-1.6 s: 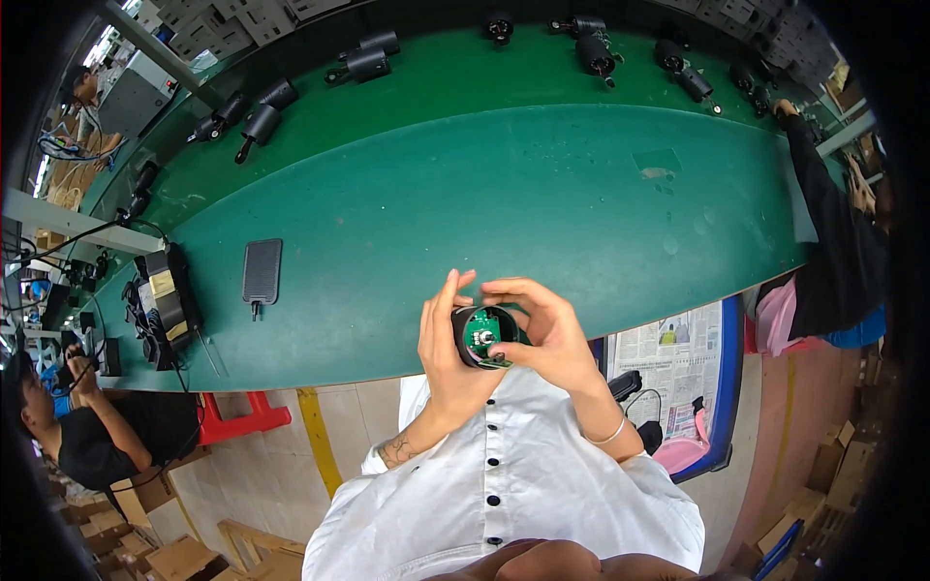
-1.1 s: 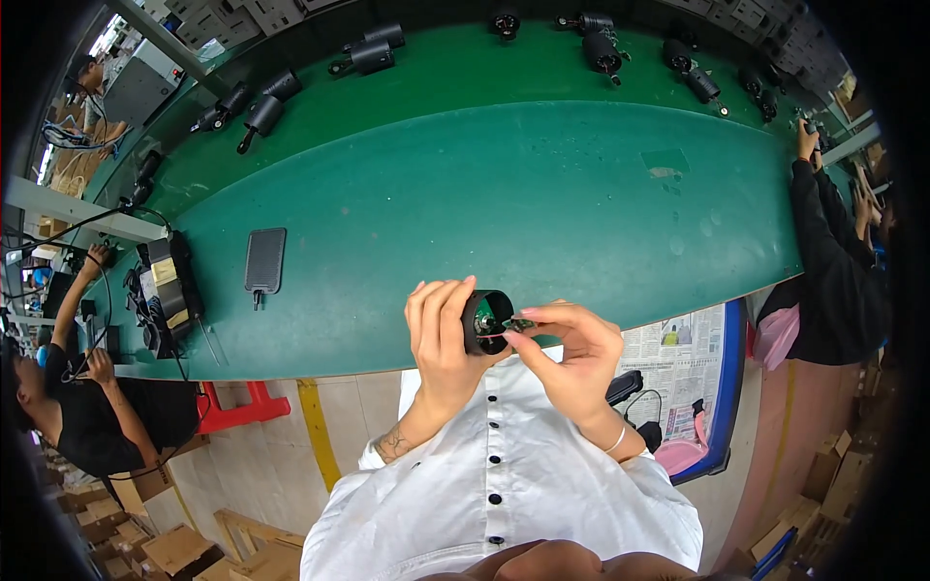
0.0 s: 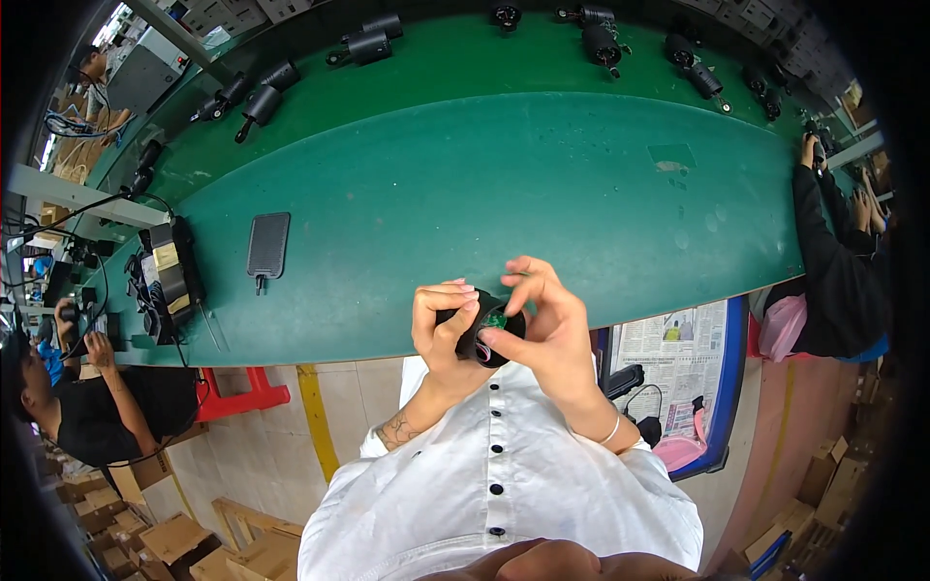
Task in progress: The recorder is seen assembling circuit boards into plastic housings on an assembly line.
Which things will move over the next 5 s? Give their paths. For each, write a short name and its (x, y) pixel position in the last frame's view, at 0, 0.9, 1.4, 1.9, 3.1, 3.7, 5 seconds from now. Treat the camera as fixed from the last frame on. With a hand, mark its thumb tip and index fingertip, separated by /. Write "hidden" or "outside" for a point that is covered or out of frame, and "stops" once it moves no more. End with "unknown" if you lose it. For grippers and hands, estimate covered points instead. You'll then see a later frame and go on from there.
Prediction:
black cylindrical housing with circuit board: (484, 328) (490, 333) (478, 338) (470, 274) (444, 13) hidden hidden
black cylindrical housing with circuit board: (600, 44) (600, 44) (600, 44) (600, 44) (572, 74) (505, 406) (467, 406)
left hand: (509, 317)/(482, 307) (497, 340)/(502, 294) (481, 341)/(495, 307) (479, 302)/(453, 237) (493, 292)/(477, 249) (534, 416)/(549, 341) (530, 421)/(529, 339)
right hand: (482, 341)/(495, 308) (490, 331)/(502, 280) (474, 333)/(487, 288) (477, 260)/(466, 253) (594, 154)/(593, 144) (561, 290)/(548, 268) (547, 308)/(554, 296)

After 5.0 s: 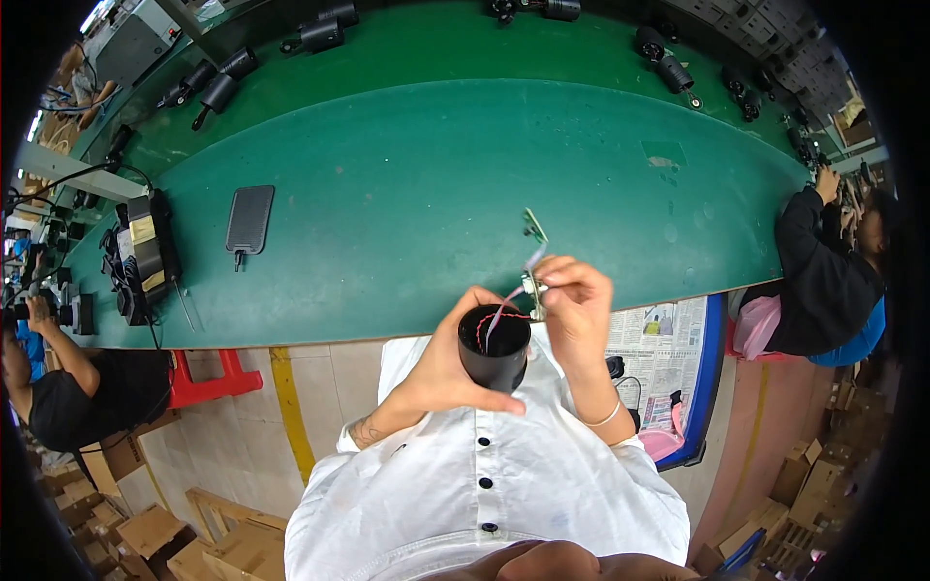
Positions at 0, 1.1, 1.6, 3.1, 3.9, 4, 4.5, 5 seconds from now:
black cylindrical housing with circuit board: (494, 346) (423, 363) (400, 367) (413, 361) (444, 347) (446, 350) (465, 362) (482, 364)
left hand: (520, 399)/(519, 315) (503, 369)/(506, 320) (500, 358)/(485, 309) (507, 346)/(495, 302) (498, 341)/(484, 303) (500, 342)/(488, 306) (503, 349)/(482, 297) (500, 341)/(451, 266)
right hand: (537, 285)/(545, 272) (503, 362)/(488, 369) (539, 324)/(558, 323) (497, 353)/(478, 356) (485, 339)/(472, 342) (483, 341)/(469, 345) (482, 348)/(470, 342) (472, 353)/(458, 317)

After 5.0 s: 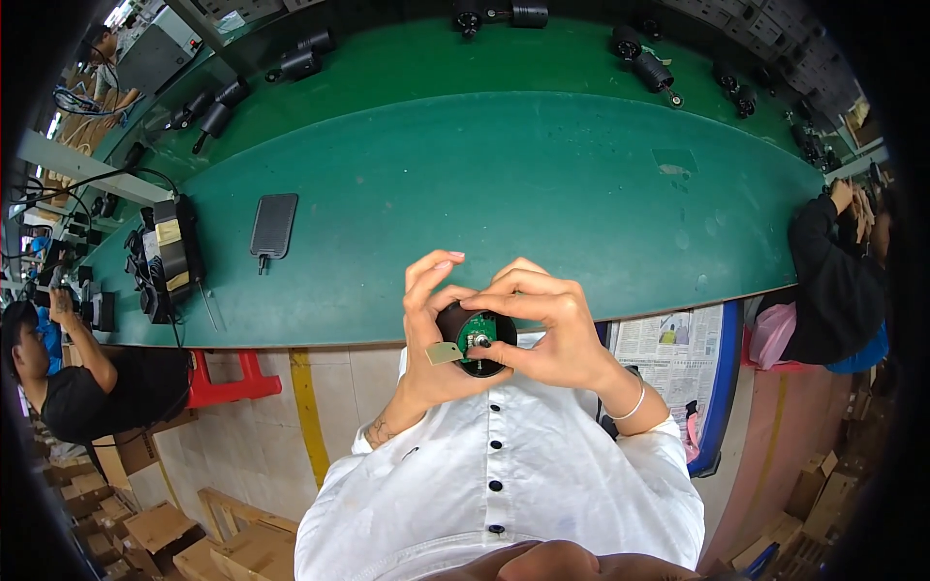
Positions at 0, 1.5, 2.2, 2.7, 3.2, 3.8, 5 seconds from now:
left hand: (510, 341)/(461, 266) (510, 343)/(486, 283) (492, 312)/(479, 291) (495, 311)/(483, 293) (506, 325)/(503, 293) (485, 341)/(499, 297) (438, 318)/(487, 298)
right hand: (482, 351)/(468, 315) (481, 327)/(484, 313) (471, 335)/(473, 323) (466, 336)/(488, 293) (481, 324)/(500, 277) (478, 325)/(498, 285) (478, 342)/(477, 270)

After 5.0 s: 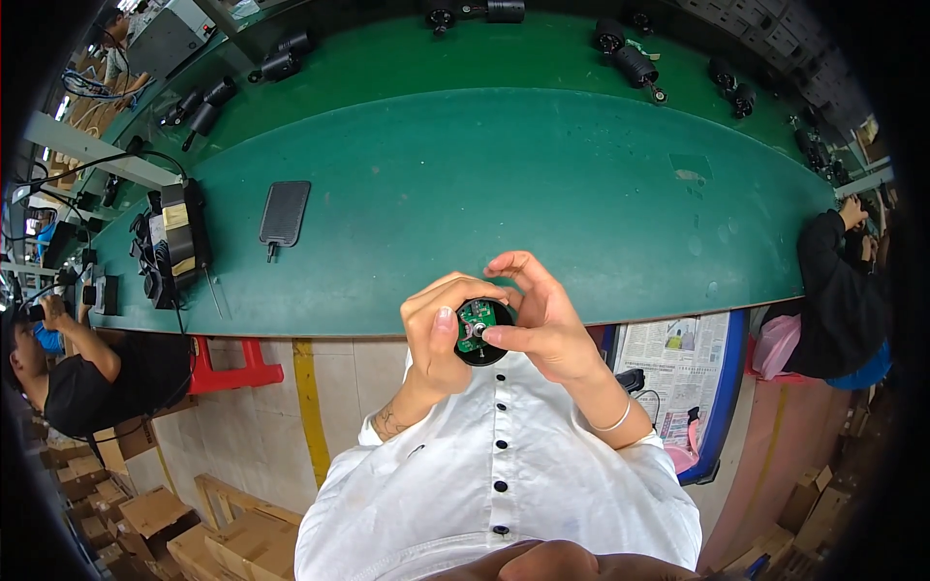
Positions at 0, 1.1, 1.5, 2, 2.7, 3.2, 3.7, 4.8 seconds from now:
black cylindrical housing with circuit board: (481, 331) (485, 327) (485, 326) (484, 311) (371, 50) stops
black cylindrical housing with circuit board: (635, 65) (635, 65) (635, 65) (635, 65) (635, 65) (615, 69) (493, 235) (515, 334)
left hand: (453, 314)/(501, 296) (462, 309)/(484, 283) (444, 312)/(483, 278) (441, 300)/(478, 261) (621, 382)/(635, 381) (576, 306)/(593, 278) (543, 272)/(525, 219) (533, 389)/(559, 331)
right hand: (490, 339)/(492, 266) (483, 346)/(476, 264) (488, 342)/(476, 259) (491, 314)/(481, 252) (547, 103)/(532, 99) (641, 90)/(640, 82) (547, 313)/(551, 287) (583, 267)/(591, 277)

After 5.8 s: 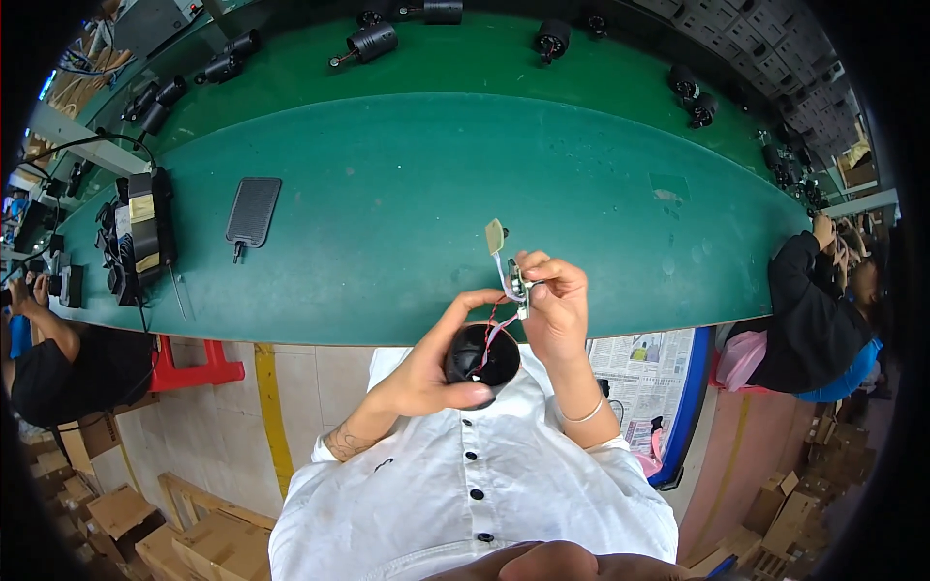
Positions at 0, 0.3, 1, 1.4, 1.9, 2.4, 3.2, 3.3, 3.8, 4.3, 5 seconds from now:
black cylindrical housing with circuit board: (481, 360) (487, 355) (450, 332) (480, 336) (462, 323) (477, 335) (481, 345) (478, 347) (469, 330) (463, 323) (480, 326)
left hand: (487, 402)/(507, 300) (513, 383)/(484, 266) (483, 352)/(454, 268) (506, 374)/(491, 310) (503, 338)/(478, 282) (507, 333)/(502, 283) (508, 328)/(499, 291) (506, 328)/(492, 294) (489, 319)/(479, 286) (485, 309)/(429, 265) (496, 308)/(448, 247)
right hand: (523, 285)/(525, 268) (494, 308)/(508, 290) (508, 319)/(531, 303) (506, 313)/(523, 308) (516, 362)/(525, 360) (529, 370)/(541, 362) (496, 349)/(488, 352) (492, 354)/(484, 354) (476, 337)/(473, 336) (461, 333)/(471, 299) (468, 335)/(471, 293)

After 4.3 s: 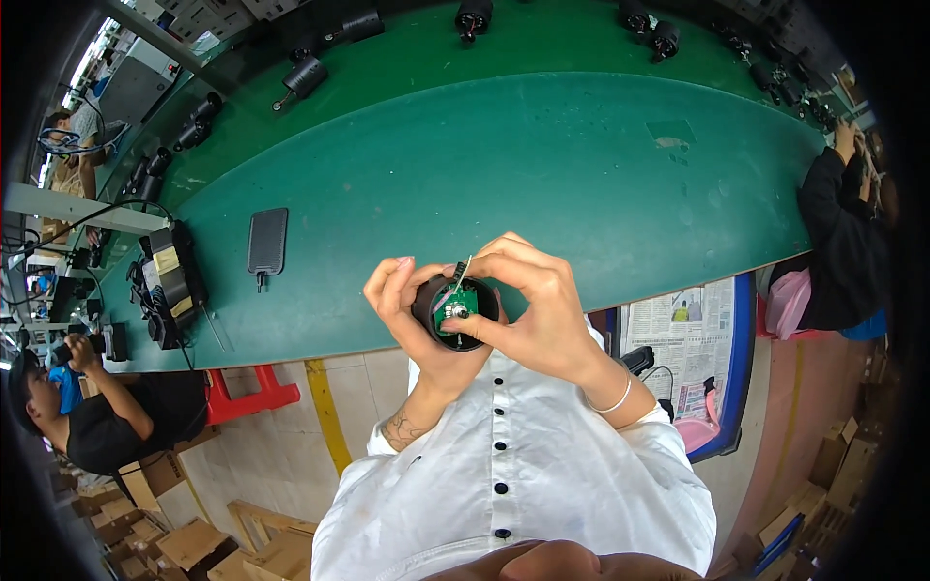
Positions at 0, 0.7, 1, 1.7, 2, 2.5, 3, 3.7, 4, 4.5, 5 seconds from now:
black cylindrical housing with circuit board: (458, 311) (473, 311) (484, 305) (477, 312) (484, 314) (473, 314) (473, 317) (481, 308) (483, 284) (524, 247) (526, 242)
left hand: (486, 293)/(415, 261) (498, 290)/(430, 240) (507, 294)/(454, 245) (513, 303)/(470, 272) (515, 306)/(474, 275) (503, 301)/(464, 283) (505, 313)/(486, 286) (480, 314)/(501, 267) (461, 327)/(455, 267) (480, 318)/(488, 257) (466, 299)/(511, 254)
right hand: (463, 320)/(465, 286) (471, 321)/(464, 280) (481, 313)/(480, 266) (484, 315)/(491, 303) (482, 319)/(489, 308) (468, 330)/(479, 318) (475, 323)/(492, 259) (479, 304)/(500, 257) (485, 294)/(514, 253) (504, 273)/(551, 254) (519, 263)/(531, 235)

